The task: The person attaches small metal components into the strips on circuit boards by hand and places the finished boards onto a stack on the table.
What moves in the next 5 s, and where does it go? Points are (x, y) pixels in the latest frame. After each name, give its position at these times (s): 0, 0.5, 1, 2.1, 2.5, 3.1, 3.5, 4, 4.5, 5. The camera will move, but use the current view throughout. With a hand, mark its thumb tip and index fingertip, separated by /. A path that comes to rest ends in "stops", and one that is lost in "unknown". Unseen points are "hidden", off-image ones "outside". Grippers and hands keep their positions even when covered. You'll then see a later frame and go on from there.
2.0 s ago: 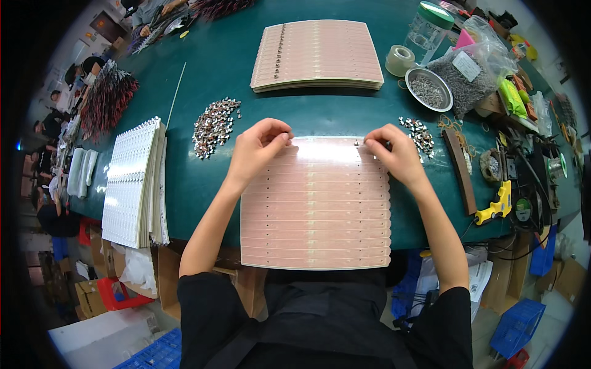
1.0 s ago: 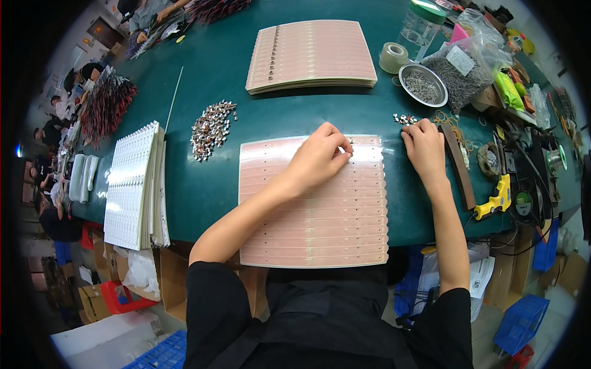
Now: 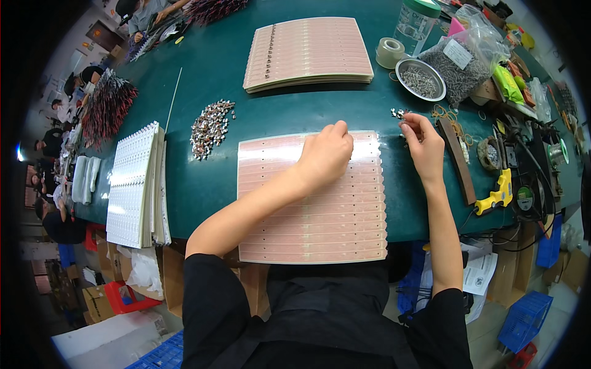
left hand: (346, 152)/(342, 152) (293, 138)/(295, 134) (214, 133)/(211, 131) (340, 167)/(345, 161) (345, 164)/(345, 160) (338, 170)/(339, 166) (341, 178)/(342, 172) (349, 180)/(347, 176) (349, 181)/(348, 179) (250, 135)/(251, 131)
right hand: (405, 125)/(404, 119) (359, 162)/(359, 157) (355, 161)/(355, 159) (401, 140)/(404, 136) (365, 168)/(365, 163) (357, 170)/(358, 166) (357, 174)/(357, 168) (406, 150)/(407, 145) (401, 159)/(397, 151) (359, 193)/(360, 188)

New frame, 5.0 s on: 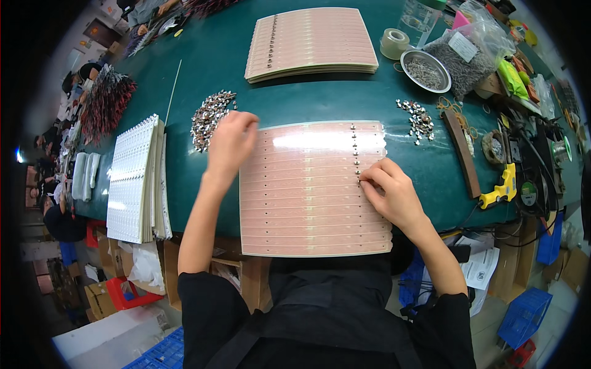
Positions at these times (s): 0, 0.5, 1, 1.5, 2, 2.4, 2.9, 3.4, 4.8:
left hand: (253, 125)/(254, 121) (218, 125)/(216, 122) (261, 127)/(263, 124) (349, 180)/(351, 173) (344, 190)/(346, 182) (354, 200)/(353, 197) (356, 200)/(353, 198) (270, 126)/(271, 121) (338, 207)/(342, 201)
right hand: (365, 184)/(366, 179) (365, 183)/(365, 178) (418, 145)/(418, 140) (367, 193)/(369, 188) (364, 192)/(366, 189) (409, 144)/(405, 133) (403, 142)/(409, 138) (416, 165)/(415, 155) (367, 213)/(366, 208)

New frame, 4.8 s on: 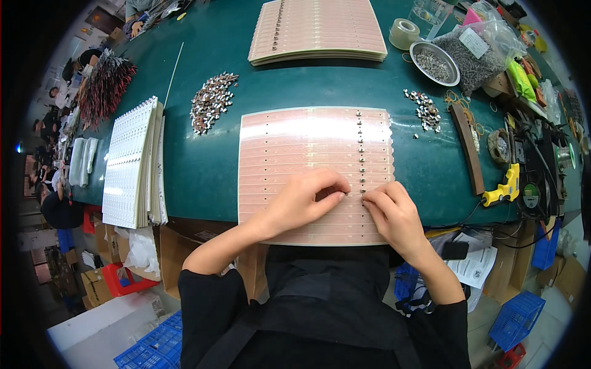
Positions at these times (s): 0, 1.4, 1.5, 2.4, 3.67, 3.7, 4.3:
left hand: (340, 196)/(344, 189) (357, 209)/(357, 206) (358, 210)/(357, 206) (359, 209)/(356, 205) (234, 99)/(235, 96) (231, 98)/(232, 95) (244, 91)/(242, 88)
right hand: (369, 203)/(369, 197) (420, 146)/(422, 140) (423, 150)/(424, 144) (401, 205)/(401, 198) (388, 212)/(389, 204) (393, 205)/(393, 196) (436, 131)/(435, 126)

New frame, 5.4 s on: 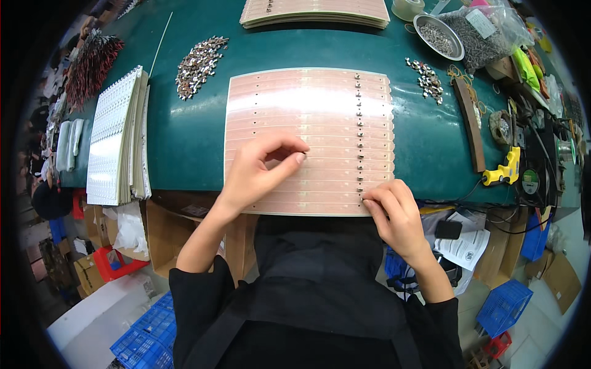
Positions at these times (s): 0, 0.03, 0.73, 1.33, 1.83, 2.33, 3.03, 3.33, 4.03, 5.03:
pink circuit board panel: (309, 138) (309, 138) (309, 138) (309, 138) (309, 138) (309, 138) (309, 138) (302, 137) outside outside
left hand: (299, 157)/(303, 149) (303, 161)/(307, 154) (339, 206)/(343, 201) (350, 209)/(351, 204) (349, 211)/(349, 207) (347, 207)/(344, 205) (358, 209)/(354, 203) (358, 212)/(353, 207) (187, 164)/(185, 160) (164, 163)/(163, 160)
right hand: (369, 201)/(372, 195) (368, 201)/(371, 196) (363, 205)/(363, 199) (379, 198)/(375, 190) (379, 203)/(375, 194) (377, 195)/(376, 188) (390, 201)/(381, 198) (387, 202)/(379, 195) (431, 62)/(413, 50) (388, 15)/(381, 17)

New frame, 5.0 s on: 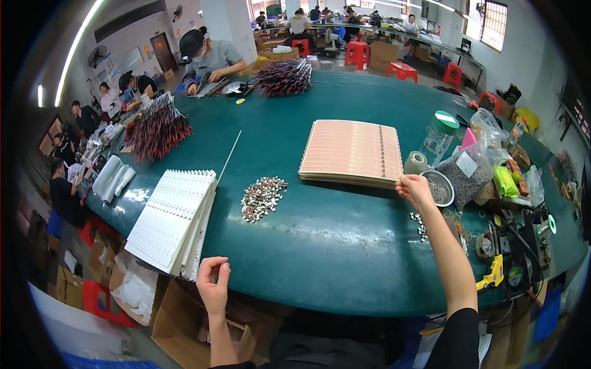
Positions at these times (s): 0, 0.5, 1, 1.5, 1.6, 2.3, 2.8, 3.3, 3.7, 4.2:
pink circuit board panel with white back: (171, 217) (171, 214) (155, 187) (289, 219) (318, 264) (338, 276) stops
left hand: (225, 264)/(225, 262) (182, 236)/(159, 213) (129, 214)/(130, 206) (203, 179)/(206, 169) (277, 202)/(281, 195) (294, 194)/(296, 190) (286, 192)/(285, 189) (290, 195)/(290, 190) (287, 195)/(288, 192) (296, 189)/(294, 187)
right hand: (401, 176)/(397, 178) (392, 205)/(392, 195) (422, 213)/(417, 209) (417, 222)/(417, 218) (413, 223)/(415, 219) (409, 218)/(410, 216) (380, 230)/(381, 228) (379, 231)/(380, 229) (379, 232)/(379, 230) (413, 215)/(414, 211)

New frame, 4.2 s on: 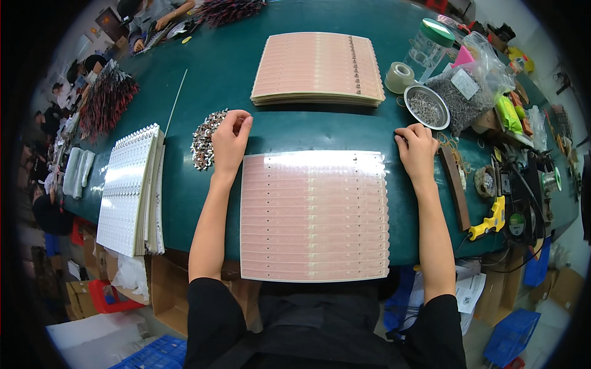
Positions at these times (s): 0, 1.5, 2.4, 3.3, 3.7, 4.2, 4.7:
left hand: (248, 118)/(245, 116) (268, 127)/(268, 120) (350, 172)/(349, 168) (352, 174)/(351, 172) (350, 178)/(352, 172) (241, 126)/(241, 119) (238, 122)/(234, 118)
right hand: (398, 137)/(399, 132) (363, 158)/(362, 152) (408, 162)/(408, 159) (413, 156)/(413, 153) (394, 150)/(399, 146) (367, 182)/(367, 176) (360, 181)/(362, 177)

